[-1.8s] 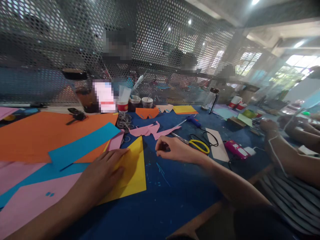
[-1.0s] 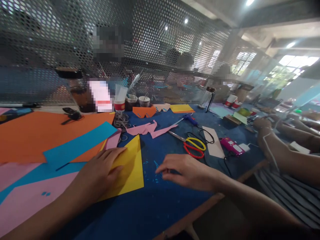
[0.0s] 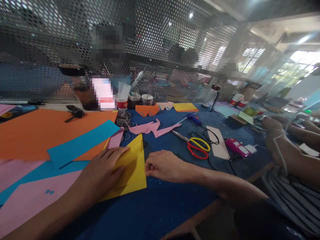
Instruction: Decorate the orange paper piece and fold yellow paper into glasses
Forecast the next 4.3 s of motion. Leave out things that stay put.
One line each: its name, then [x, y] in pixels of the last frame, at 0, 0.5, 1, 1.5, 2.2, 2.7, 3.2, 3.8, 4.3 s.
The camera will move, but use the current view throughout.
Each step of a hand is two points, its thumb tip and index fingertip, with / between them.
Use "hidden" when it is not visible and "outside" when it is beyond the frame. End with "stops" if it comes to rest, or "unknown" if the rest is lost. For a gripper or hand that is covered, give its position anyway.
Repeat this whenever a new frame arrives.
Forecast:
right hand: [147, 173]/[147, 173] [150, 173]/[151, 175] [150, 173]/[150, 174] [151, 174]/[152, 175] [201, 219]/[198, 218] [162, 178]/[166, 169] [165, 171]/[161, 172] [165, 165]/[160, 162] [159, 166]/[155, 162]

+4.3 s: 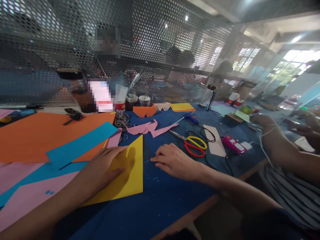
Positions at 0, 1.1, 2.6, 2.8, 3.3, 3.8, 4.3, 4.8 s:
folded yellow paper triangle: [126, 173] [95, 166] hidden [98, 163] stops
left hand: [124, 165]/[126, 148] [100, 137]/[102, 135] unknown
right hand: [156, 165]/[152, 161] [148, 177]/[137, 178] [135, 158]/[133, 158] [136, 157]/[134, 156] [135, 158]/[137, 157] stops

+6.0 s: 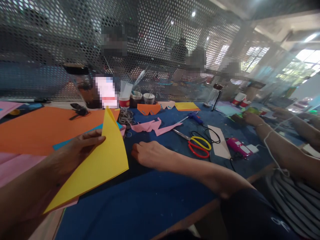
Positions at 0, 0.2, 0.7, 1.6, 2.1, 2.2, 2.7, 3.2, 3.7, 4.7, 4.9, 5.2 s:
folded yellow paper triangle: [102, 161] [102, 160] [102, 161] [101, 162] [103, 163] [103, 163] [121, 180] [139, 166] [137, 147] [127, 150] [123, 161] [135, 159]
left hand: [108, 141]/[106, 135] [108, 141]/[106, 135] [107, 141]/[105, 135] [109, 141]/[108, 136] [109, 142]/[108, 135] [110, 141]/[108, 135] [130, 153]/[127, 147] [130, 158]/[129, 157] [128, 151]/[122, 150] [143, 164]/[144, 167] [145, 192]/[140, 199] [134, 185]/[143, 178]
right hand: [141, 154]/[139, 157] [139, 154]/[139, 154] [142, 154]/[139, 156] [145, 145]/[144, 145] [189, 177]/[184, 186] [209, 196]/[200, 210] [157, 157]/[157, 143] [154, 131]/[157, 134] [163, 125]/[168, 115] [149, 171]/[150, 170] [157, 170]/[159, 171] [163, 165]/[163, 168]

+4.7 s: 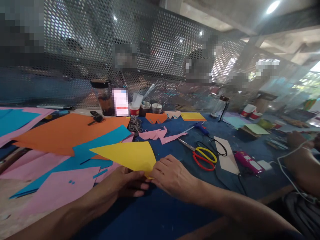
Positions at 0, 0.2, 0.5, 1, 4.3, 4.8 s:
folded yellow paper triangle: [134, 156] [130, 166] [141, 165] stops
left hand: [148, 171]/[149, 174] [148, 200]/[143, 207] [138, 190]/[147, 185] [140, 180]/[141, 182] unknown
right hand: [153, 179]/[154, 177] [161, 179]/[162, 180] [167, 174]/[167, 177] [165, 177]/[165, 177] [163, 172]/[168, 173] [163, 172]/[167, 172]

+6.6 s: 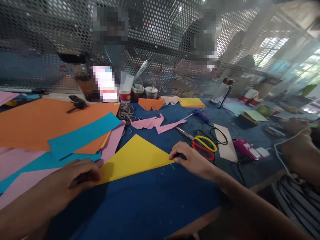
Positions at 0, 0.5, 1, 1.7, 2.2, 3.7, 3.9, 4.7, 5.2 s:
left hand: [97, 178]/[97, 179] [94, 170]/[99, 176] unknown
right hand: [176, 158]/[171, 160] [182, 158]/[169, 159] [146, 171]/[149, 168] [146, 166]/[148, 164] [137, 170]/[145, 162] [167, 161]/[167, 154] [171, 160]/[170, 153] [181, 155]/[172, 153] [158, 171]/[157, 167]

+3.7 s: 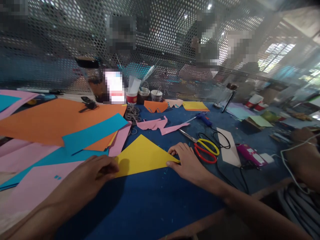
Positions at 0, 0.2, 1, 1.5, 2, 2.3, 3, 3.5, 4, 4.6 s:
left hand: [112, 170]/[115, 170] [104, 173]/[106, 172] [95, 177]/[101, 171] [107, 174]/[113, 170] [122, 173]/[124, 173] [121, 171]/[120, 175] [112, 173]/[115, 173] unknown
right hand: [169, 162]/[169, 155] [173, 161]/[172, 154] [184, 157]/[175, 154] [161, 171]/[160, 167] [160, 167]/[161, 167] [161, 168]/[162, 166] [161, 165]/[164, 165] stops

